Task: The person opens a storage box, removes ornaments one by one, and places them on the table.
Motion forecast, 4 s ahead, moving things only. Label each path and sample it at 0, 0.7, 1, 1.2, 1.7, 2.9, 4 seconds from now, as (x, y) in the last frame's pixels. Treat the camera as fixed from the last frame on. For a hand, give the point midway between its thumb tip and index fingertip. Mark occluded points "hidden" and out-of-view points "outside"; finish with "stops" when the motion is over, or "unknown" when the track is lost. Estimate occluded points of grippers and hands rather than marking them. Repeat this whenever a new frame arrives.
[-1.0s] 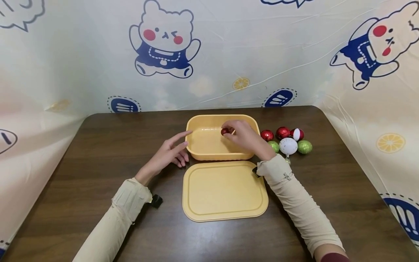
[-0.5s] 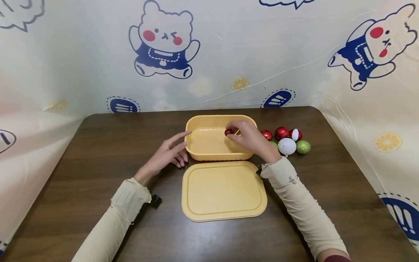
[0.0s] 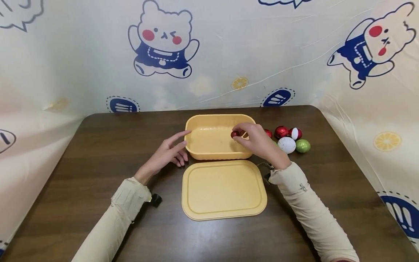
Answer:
small shiny red ball ornament: (235, 135) (253, 139) (261, 137) (268, 136) (275, 139) (294, 158) (295, 162)
right hand: (227, 136) (246, 141) (255, 138) (260, 137) (269, 139) (287, 159) (286, 162)

